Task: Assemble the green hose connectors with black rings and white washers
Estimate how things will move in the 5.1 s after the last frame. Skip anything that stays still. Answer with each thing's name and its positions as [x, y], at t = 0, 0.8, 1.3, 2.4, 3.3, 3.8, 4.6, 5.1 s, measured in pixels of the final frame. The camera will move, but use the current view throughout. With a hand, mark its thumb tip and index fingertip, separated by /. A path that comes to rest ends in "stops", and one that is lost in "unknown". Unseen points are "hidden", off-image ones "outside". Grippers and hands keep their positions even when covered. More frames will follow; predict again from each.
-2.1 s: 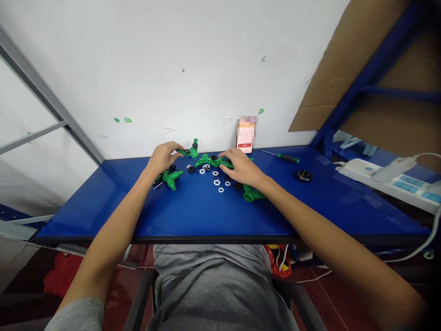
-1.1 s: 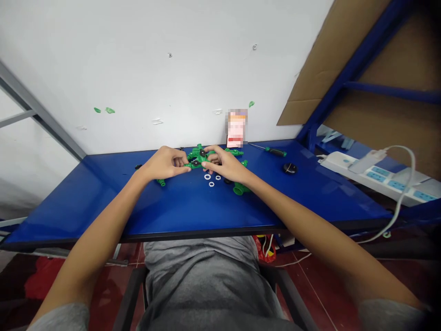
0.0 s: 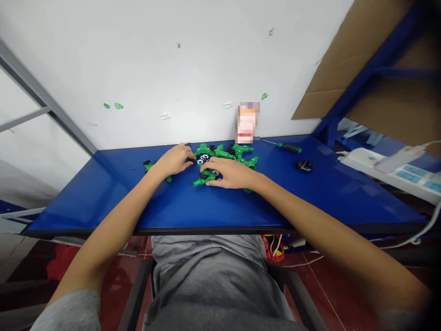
green Y-shaped hose connector: [209, 177] [211, 151] [212, 150] [216, 147] stops
small black ring: hidden [192, 151] [198, 151] [205, 152] [201, 148] [202, 148] hidden hidden
left hand: [192, 163]/[196, 163] [190, 151]/[190, 149] [201, 152]/[197, 150] [209, 153]/[203, 156] [205, 146]/[200, 149] [205, 145]/[202, 147] [205, 154]/[205, 150] [207, 156]/[205, 143]
right hand: [206, 183]/[201, 174] [212, 159]/[213, 147] [211, 160]/[212, 146] [215, 155]/[217, 141] [215, 155]/[215, 144] [217, 152]/[216, 143] stops

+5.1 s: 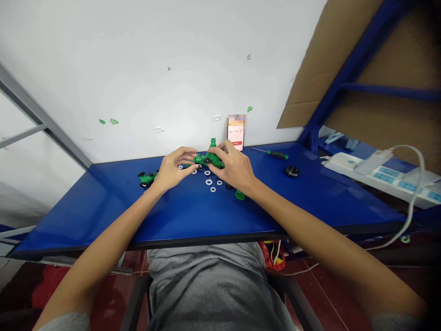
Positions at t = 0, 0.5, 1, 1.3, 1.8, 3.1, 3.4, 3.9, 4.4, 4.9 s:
green Y-shaped hose connector: [209, 157] [210, 158] [209, 157] [208, 156] [209, 157] [194, 184] [198, 187] stops
left hand: [199, 166]/[197, 154] [197, 166]/[195, 160] [198, 166]/[196, 163] [197, 167]/[198, 164] [200, 165]/[197, 165] [192, 189]/[185, 187] [197, 199]/[189, 192] [191, 169]/[181, 176] [192, 170]/[186, 176] [202, 170]/[201, 162]
right hand: [211, 162]/[208, 152] [211, 163]/[208, 154] [211, 162]/[208, 156] [212, 162]/[208, 157] [213, 162]/[209, 158] [213, 163]/[210, 161] [216, 167]/[212, 168] [214, 174]/[212, 175] [216, 172]/[216, 176] [203, 162]/[204, 166]

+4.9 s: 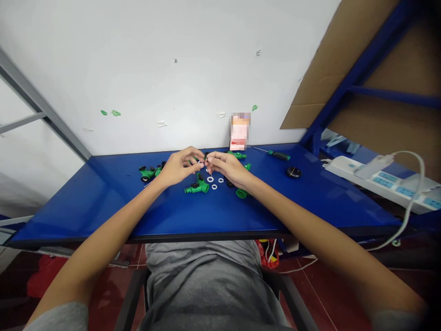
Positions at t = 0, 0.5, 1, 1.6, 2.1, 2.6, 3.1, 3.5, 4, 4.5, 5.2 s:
green Y-shaped hose connector: [199, 186] [199, 186] [199, 186] [198, 159] [203, 160] [201, 161] [201, 161] [201, 161] [202, 159] [202, 162] [203, 166]
small black ring: [205, 161] [203, 161] [194, 153] [182, 143] [190, 147] [189, 149] [188, 150] [190, 150] hidden hidden hidden
left hand: [205, 166]/[204, 158] [203, 161]/[200, 160] [195, 154]/[195, 154] [185, 140]/[183, 143] [194, 146]/[189, 149] [193, 150]/[189, 151] [195, 150]/[190, 151] [195, 147]/[193, 150] [193, 152]/[194, 149] [192, 157]/[193, 152] [192, 163]/[192, 157]
right hand: [206, 159]/[207, 163] [203, 162]/[206, 164] [199, 191]/[195, 181] [204, 168]/[203, 157] [206, 167]/[202, 148] [212, 169]/[198, 150] [209, 169]/[197, 147] [209, 169]/[198, 147] [209, 168]/[200, 145] [210, 170]/[199, 149] [208, 174]/[198, 153]

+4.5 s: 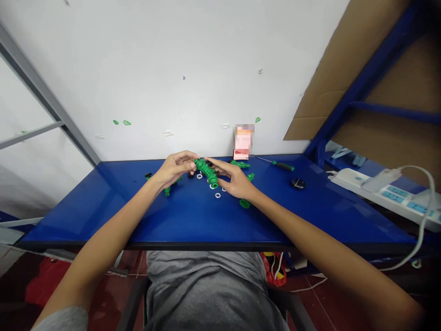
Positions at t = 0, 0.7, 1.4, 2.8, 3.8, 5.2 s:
green Y-shaped hose connector: [207, 171] [207, 175] [206, 175] [205, 187] [198, 193] [195, 192]
left hand: [197, 166]/[197, 161] [197, 171]/[196, 165] [196, 171]/[198, 164] [194, 180]/[199, 177] [190, 172]/[195, 175] [182, 171]/[186, 173]
right hand: [214, 178]/[203, 158] [211, 183]/[202, 162] [212, 181]/[202, 163] [209, 195]/[200, 178] [201, 197]/[196, 181] [224, 171]/[220, 173]

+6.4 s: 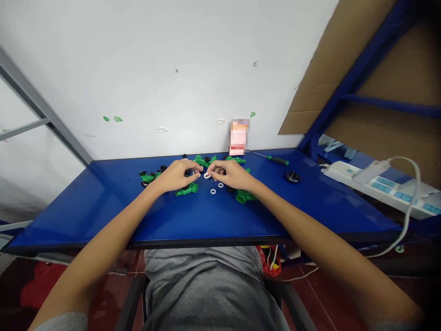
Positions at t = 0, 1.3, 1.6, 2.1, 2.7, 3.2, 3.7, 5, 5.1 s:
green Y-shaped hose connector: [188, 188] [188, 188] [203, 186] [207, 188] [209, 163] [208, 165] [207, 166] stops
white washer: [207, 175] [197, 164] [197, 166] [192, 162] [200, 165] [205, 167] [205, 169] stops
left hand: [200, 175]/[204, 173] [198, 163]/[194, 167] [202, 164]/[194, 168] [196, 160]/[190, 164] [202, 164]/[198, 162] [206, 167]/[202, 165] [208, 168]/[201, 167] [207, 173]/[198, 169] [207, 172]/[197, 170]
right hand: [209, 174]/[208, 176] [193, 196]/[196, 188] [203, 175]/[201, 176] [200, 197]/[200, 181] [203, 173]/[199, 162] [203, 174]/[200, 163] stops

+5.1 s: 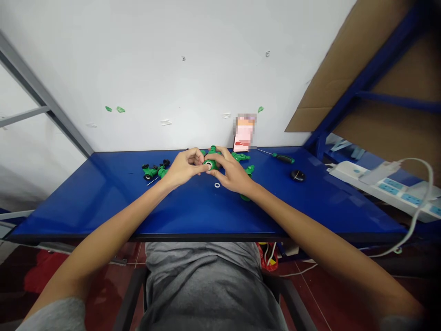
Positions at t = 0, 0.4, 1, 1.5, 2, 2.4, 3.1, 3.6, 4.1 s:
green Y-shaped hose connector: [212, 160] [212, 160] [214, 162] [216, 155] [217, 154] [218, 154] [214, 155] [219, 153] [221, 152]
white washer: [209, 165] [209, 164] [214, 160] [217, 157] [216, 155] [218, 156] [214, 157] [219, 154] [220, 152]
left hand: [212, 167]/[202, 164] [217, 167]/[200, 164] [208, 165]/[213, 158] [209, 168]/[221, 160] [206, 170]/[214, 160] [207, 168]/[219, 155] [207, 171]/[219, 162] [208, 171]/[220, 155] [208, 170]/[221, 153]
right hand: [208, 170]/[203, 160] [207, 170]/[202, 162] [209, 169]/[206, 157] [211, 166]/[207, 154] [211, 164]/[208, 152] [211, 164]/[207, 154] [208, 164]/[205, 154] [211, 161]/[210, 150] [213, 160]/[211, 150]

